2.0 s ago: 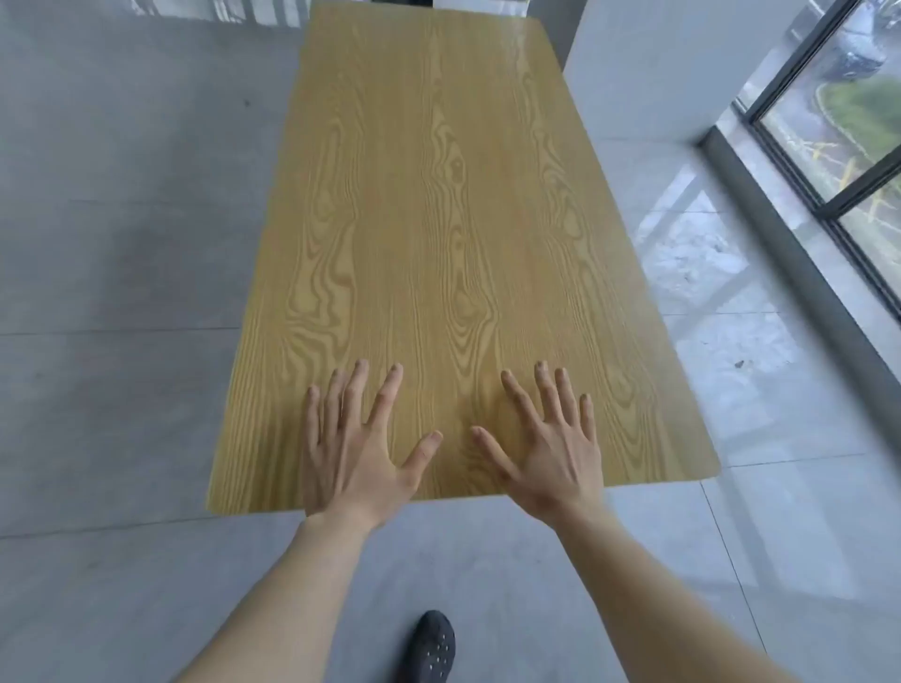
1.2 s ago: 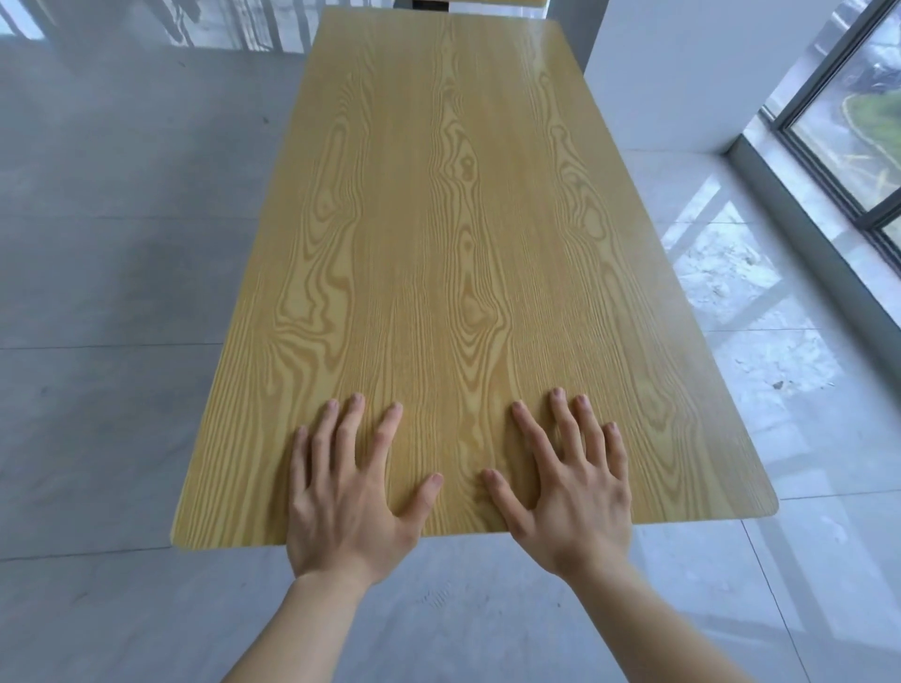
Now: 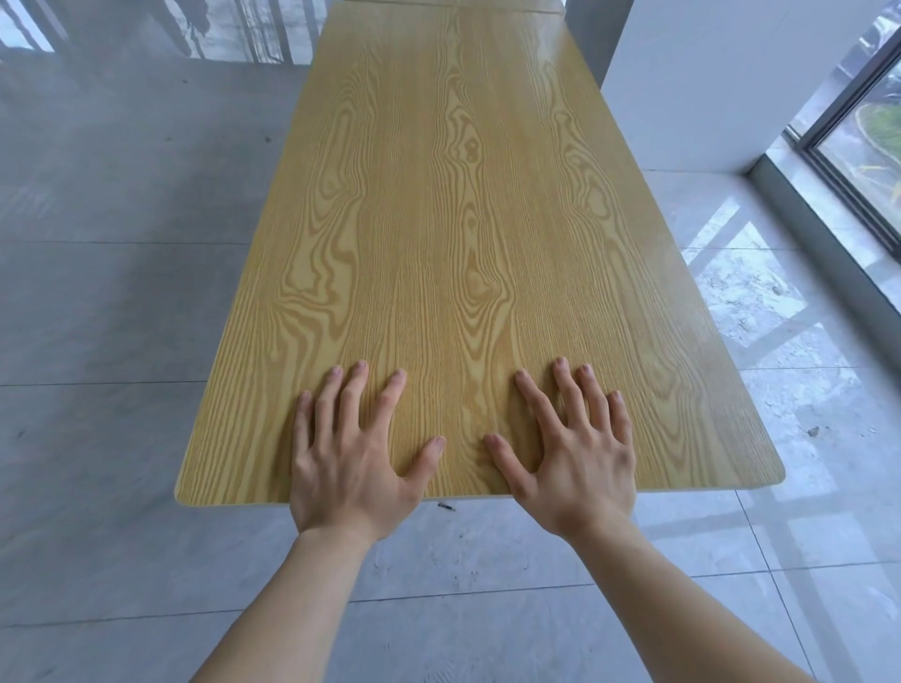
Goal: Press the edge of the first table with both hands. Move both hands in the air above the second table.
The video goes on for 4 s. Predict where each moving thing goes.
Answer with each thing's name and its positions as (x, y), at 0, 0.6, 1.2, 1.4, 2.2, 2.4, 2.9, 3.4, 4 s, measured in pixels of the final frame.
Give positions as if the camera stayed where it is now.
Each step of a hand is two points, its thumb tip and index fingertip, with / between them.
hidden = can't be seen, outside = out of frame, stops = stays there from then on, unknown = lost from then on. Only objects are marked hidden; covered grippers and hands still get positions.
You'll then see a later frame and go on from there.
left hand: (436, 436)/(393, 375) (433, 427)/(389, 358) outside outside outside outside outside outside outside
right hand: (494, 433)/(525, 371) (490, 428)/(524, 362) outside outside outside outside outside outside outside

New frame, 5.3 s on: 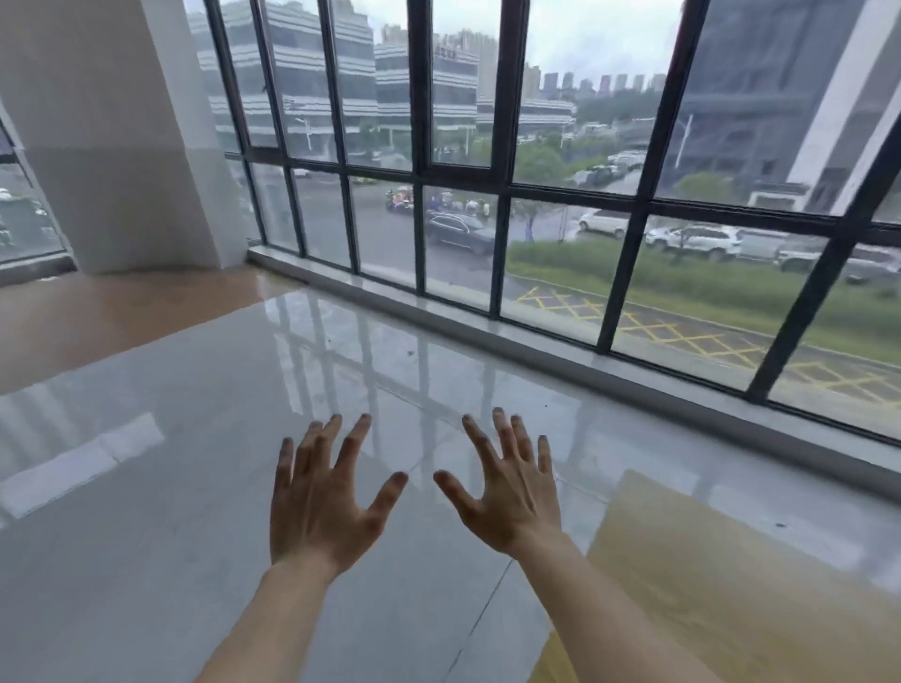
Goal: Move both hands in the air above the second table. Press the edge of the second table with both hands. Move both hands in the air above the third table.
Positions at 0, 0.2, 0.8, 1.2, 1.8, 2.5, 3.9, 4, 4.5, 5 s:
wood-grain rectangular table: (760, 620) (760, 620) (760, 620) (760, 620) (760, 620) outside outside outside outside outside
left hand: (399, 468)/(365, 415) (449, 403)/(429, 365) (633, 376)/(650, 358) (639, 450)/(684, 450) (610, 554)/(658, 557) (616, 595)/(662, 604) outside outside outside unknown
right hand: (442, 466)/(471, 409) (488, 404)/(520, 372) (673, 413)/(739, 429) (645, 501)/(707, 555) (591, 596)/(631, 667) (606, 638)/outside outside outside outside unknown

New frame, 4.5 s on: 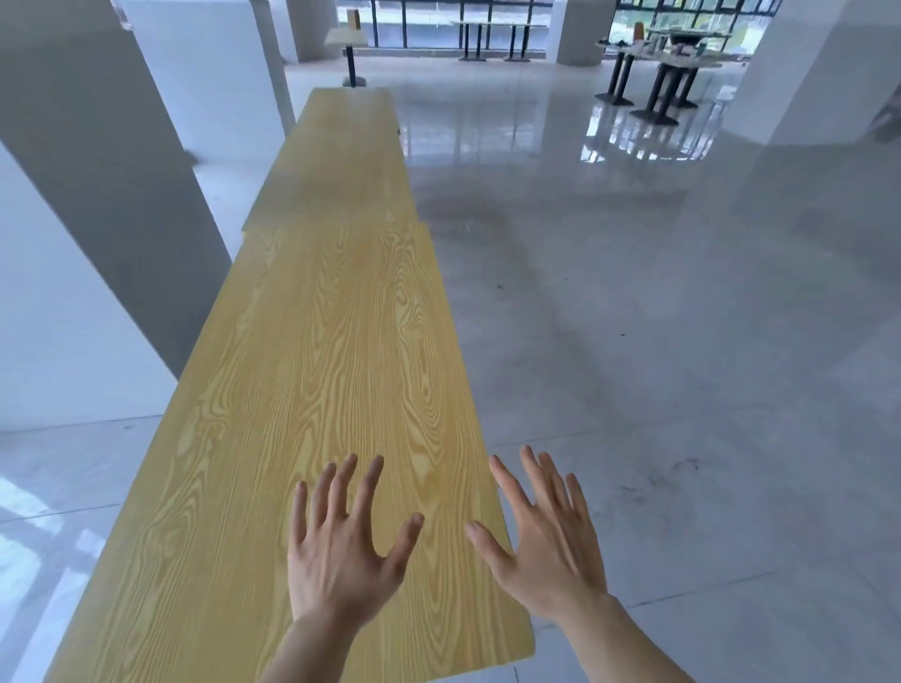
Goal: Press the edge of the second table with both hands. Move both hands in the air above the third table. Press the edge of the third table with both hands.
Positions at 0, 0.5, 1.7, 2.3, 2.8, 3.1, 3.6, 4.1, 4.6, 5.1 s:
wood-grain rectangular table: (321, 387) (321, 387) (321, 387) (321, 387) (321, 387) (306, 378) (299, 379) (297, 383) (293, 388) (307, 399)
left hand: (415, 518)/(376, 461) (642, 291)/(572, 252) (507, 123)/(472, 115) (438, 194)/(410, 202) (420, 255)/(396, 266) (418, 258)/(395, 270) stops
right hand: (470, 520)/(494, 452) (733, 274)/(702, 230) (528, 106)/(508, 93) (446, 183)/(422, 174) (415, 240)/(391, 237) (413, 243)/(389, 239) (408, 244)/(385, 240) stops

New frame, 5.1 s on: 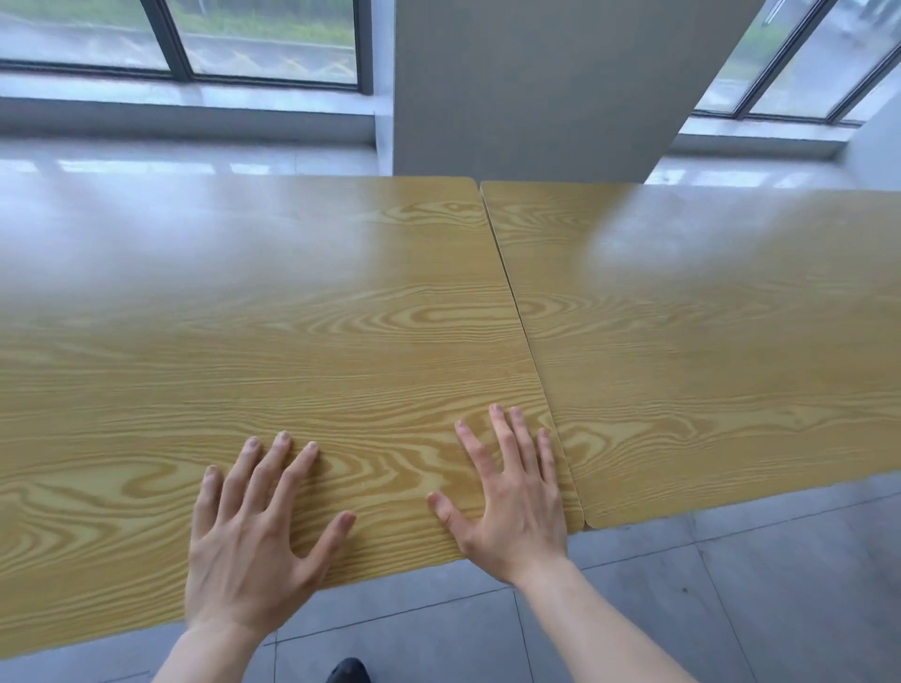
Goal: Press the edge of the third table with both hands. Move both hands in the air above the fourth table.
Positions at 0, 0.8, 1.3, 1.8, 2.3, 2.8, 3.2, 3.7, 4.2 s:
wood-grain rectangular table: (176, 366) (176, 366) (176, 366) (243, 372) (249, 375) (246, 382) (179, 374) stops
left hand: (344, 516)/(310, 456) (369, 148)/(339, 131) (346, 169)/(323, 165) (353, 166)/(331, 175) (368, 161)/(338, 166) (361, 162)/(328, 169) (380, 207)/(353, 182) stops
right hand: (433, 490)/(461, 421) (415, 158)/(435, 129) (373, 181)/(390, 164) (373, 178)/(402, 192) (381, 180)/(408, 176) (381, 175)/(408, 180) (413, 195)/(432, 171) (415, 196)/(433, 169) (419, 204)/(433, 175)

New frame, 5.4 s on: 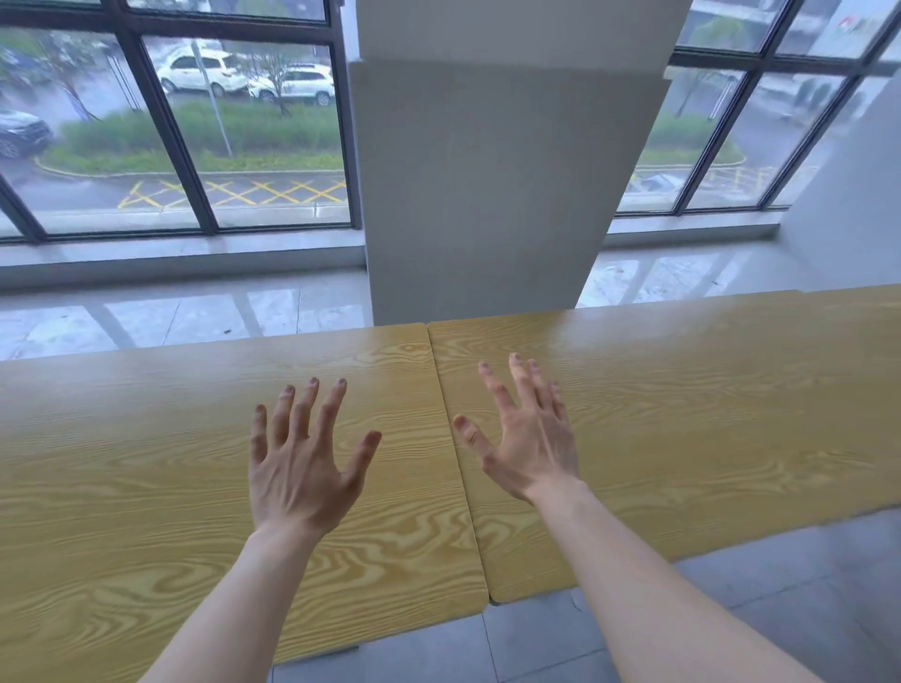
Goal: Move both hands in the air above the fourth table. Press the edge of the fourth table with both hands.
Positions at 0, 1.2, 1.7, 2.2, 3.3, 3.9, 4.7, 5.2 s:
wood-grain rectangular table: (876, 338) (876, 338) (876, 338) (876, 338) outside outside outside outside
left hand: (371, 431)/(337, 382) outside outside outside outside outside outside outside
right hand: (460, 415)/(485, 359) outside outside outside outside outside outside outside

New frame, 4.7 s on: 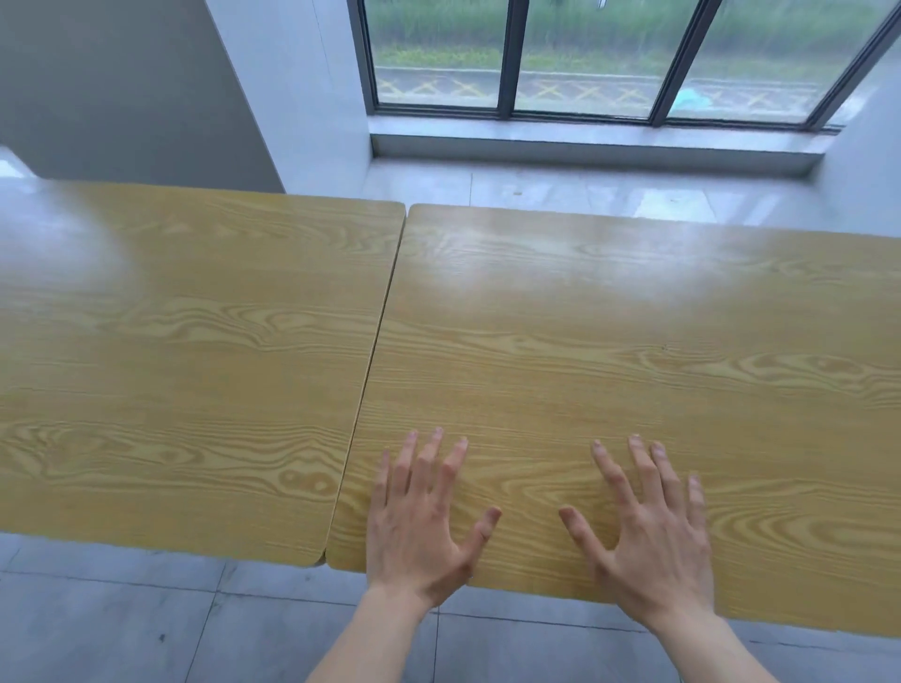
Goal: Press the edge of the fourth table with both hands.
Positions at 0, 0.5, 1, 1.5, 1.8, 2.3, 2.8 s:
wood-grain rectangular table: (676, 380) (676, 380) (676, 380) (676, 380) (592, 385) stops
left hand: (496, 506)/(464, 441) (527, 251)/(500, 211) (526, 186)/(507, 164) (514, 197)/(504, 182) (516, 202)/(499, 202) (511, 200)/(487, 203) (508, 193)/(493, 187)
right hand: (568, 508)/(596, 449) (606, 243)/(623, 223) (570, 194)/(589, 185) (538, 199)/(557, 199) (536, 202)/(563, 238) (527, 195)/(559, 233) (540, 195)/(558, 213)

